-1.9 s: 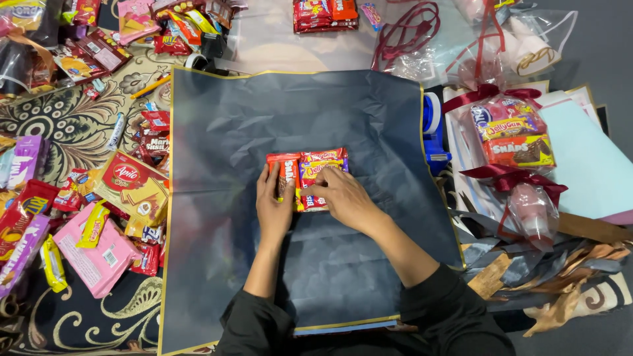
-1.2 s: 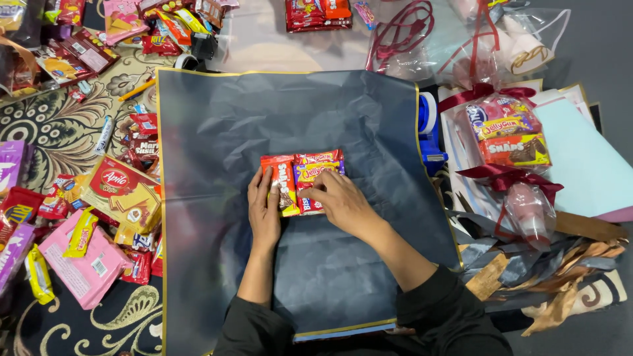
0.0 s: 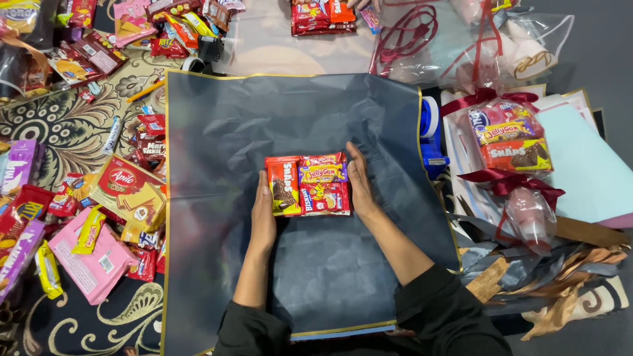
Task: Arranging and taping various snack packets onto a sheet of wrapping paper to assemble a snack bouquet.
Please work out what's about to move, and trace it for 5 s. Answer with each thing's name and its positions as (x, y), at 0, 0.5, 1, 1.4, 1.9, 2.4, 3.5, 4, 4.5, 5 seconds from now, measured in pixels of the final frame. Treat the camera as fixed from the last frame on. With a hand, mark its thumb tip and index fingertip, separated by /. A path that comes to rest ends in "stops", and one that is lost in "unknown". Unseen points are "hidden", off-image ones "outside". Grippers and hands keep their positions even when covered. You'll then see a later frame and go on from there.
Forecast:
left hand: (266, 189)/(265, 172) (259, 191)/(259, 172) (254, 191)/(257, 172) (251, 193)/(251, 174) (210, 249)/(225, 235) (179, 282)/(198, 257) (159, 283)/(170, 268) (160, 277)/(144, 297) (169, 286)/(156, 280) (295, 287)/(286, 242)
right hand: (350, 167)/(345, 147) (345, 166)/(336, 147) (341, 169)/(335, 150) (352, 164)/(344, 147) (381, 184)/(374, 182) (435, 253)/(423, 247) (471, 268)/(441, 252) (458, 245)/(452, 243) (442, 233)/(462, 252) (437, 233)/(455, 246)

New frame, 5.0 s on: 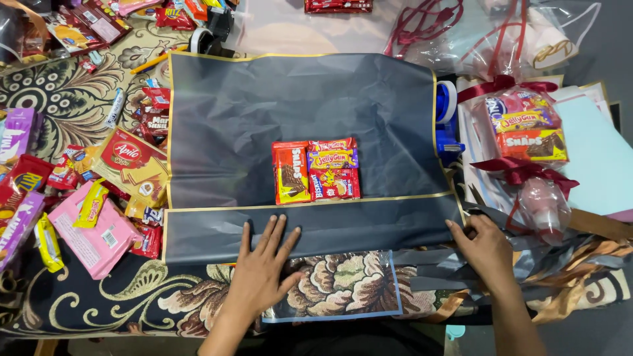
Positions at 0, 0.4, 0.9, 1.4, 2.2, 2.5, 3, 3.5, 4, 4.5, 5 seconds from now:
left hand: (308, 273)/(300, 228) (304, 264)/(299, 226) (283, 262)/(291, 222) (279, 252)/(269, 235) (265, 207)/(267, 215) (262, 206)/(268, 211) (260, 200)/(265, 207) (283, 216)/(269, 201) (197, 260)/(206, 230) (179, 231)/(175, 233) (300, 243)/(305, 220)
right hand: (449, 225)/(466, 238) (364, 262)/(361, 223) (363, 255)/(359, 222) (385, 236)/(384, 224) (375, 206)/(385, 205) (370, 207)/(374, 206) (348, 225)/(349, 215) (350, 223)/(351, 218) (350, 224)/(350, 213) (351, 225)/(350, 213) (348, 226)/(347, 206)

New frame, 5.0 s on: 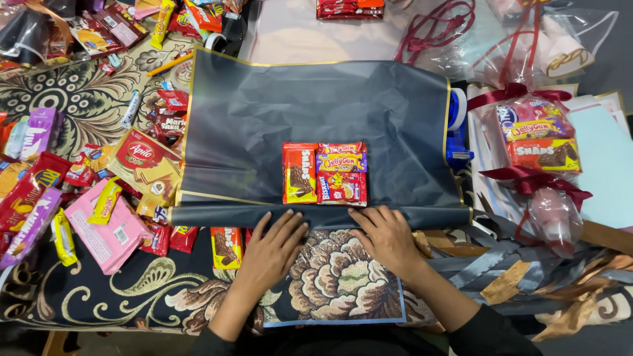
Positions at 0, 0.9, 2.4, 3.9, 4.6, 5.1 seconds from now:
left hand: (302, 246)/(308, 223) (290, 215)/(286, 208) (325, 202)/(325, 199) (331, 207)/(329, 190) (352, 205)/(358, 180) (352, 212)/(365, 191)
right hand: (351, 230)/(351, 210) (358, 217)/(363, 213) (355, 201)/(357, 197) (354, 200)/(358, 192) (379, 204)/(382, 196) (378, 194)/(379, 192)

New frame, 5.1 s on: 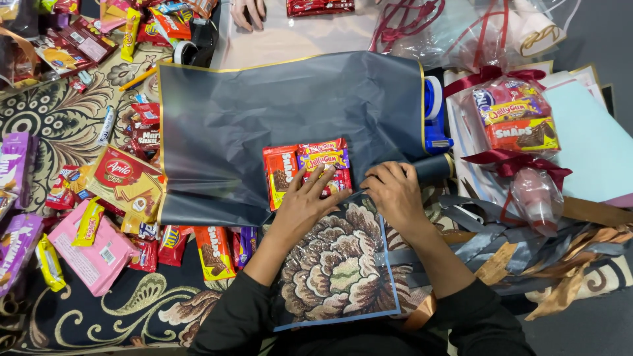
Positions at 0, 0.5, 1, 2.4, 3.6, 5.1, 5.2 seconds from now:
left hand: (340, 209)/(351, 187) (341, 216)/(350, 190) (285, 233)/(279, 228) (275, 239)/(278, 218) (312, 224)/(312, 197) (346, 204)/(349, 199) (346, 203)/(348, 199)
right hand: (365, 189)/(366, 187) (363, 196)/(363, 189) (360, 223)/(362, 209) (364, 220)/(359, 205) (368, 196)/(371, 191) (352, 212)/(359, 186) (350, 213)/(359, 185)

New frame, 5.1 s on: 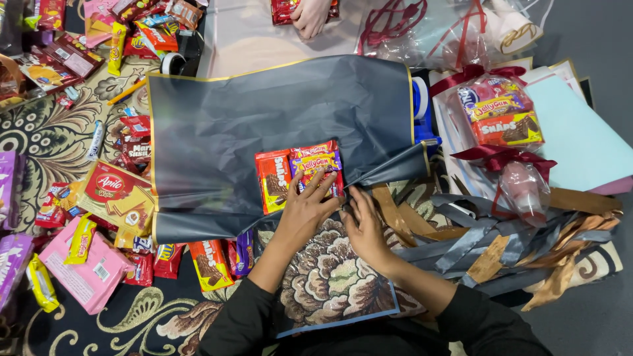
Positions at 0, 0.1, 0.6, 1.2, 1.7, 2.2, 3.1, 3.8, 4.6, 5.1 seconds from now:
left hand: (339, 208)/(341, 203) (339, 207)/(341, 203) (338, 206)/(342, 202) (340, 207)/(343, 177) (336, 211)/(341, 191) (336, 211)/(350, 175) (327, 216)/(334, 183) (332, 213)/(338, 187) (326, 194)/(346, 173) (330, 172)/(340, 175)
right hand: (345, 216)/(352, 189) (344, 216)/(351, 188) (350, 202)/(347, 173) (334, 212)/(345, 176) (336, 206)/(345, 174) (332, 217)/(348, 178) (324, 216)/(345, 180) (330, 213)/(348, 180) (336, 213)/(342, 185) (336, 210)/(345, 183)

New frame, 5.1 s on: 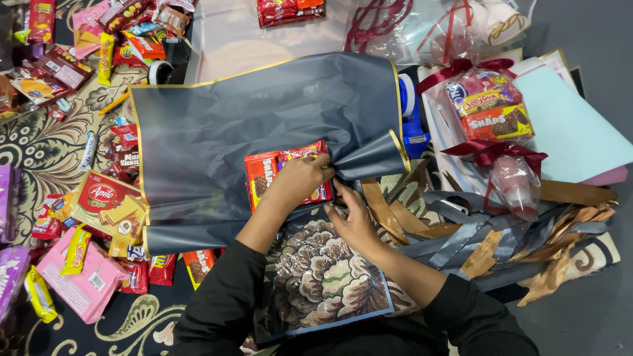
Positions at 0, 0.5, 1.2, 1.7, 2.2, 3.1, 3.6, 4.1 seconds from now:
strip of white tape: hidden hidden hidden hidden hidden hidden (414, 126) (419, 148)
left hand: (320, 173)/(330, 175) (324, 171)/(328, 173) (312, 191)/(328, 172) (315, 188)/(312, 162) (314, 188)/(335, 172) (313, 188)/(326, 171) stops
right hand: (327, 210)/(335, 183) (324, 209)/(334, 181) (325, 212)/(334, 182) (326, 210)/(334, 179) (324, 211)/(332, 180) (425, 148)/(429, 146) (416, 129)/(420, 133) (422, 149)/(422, 154)

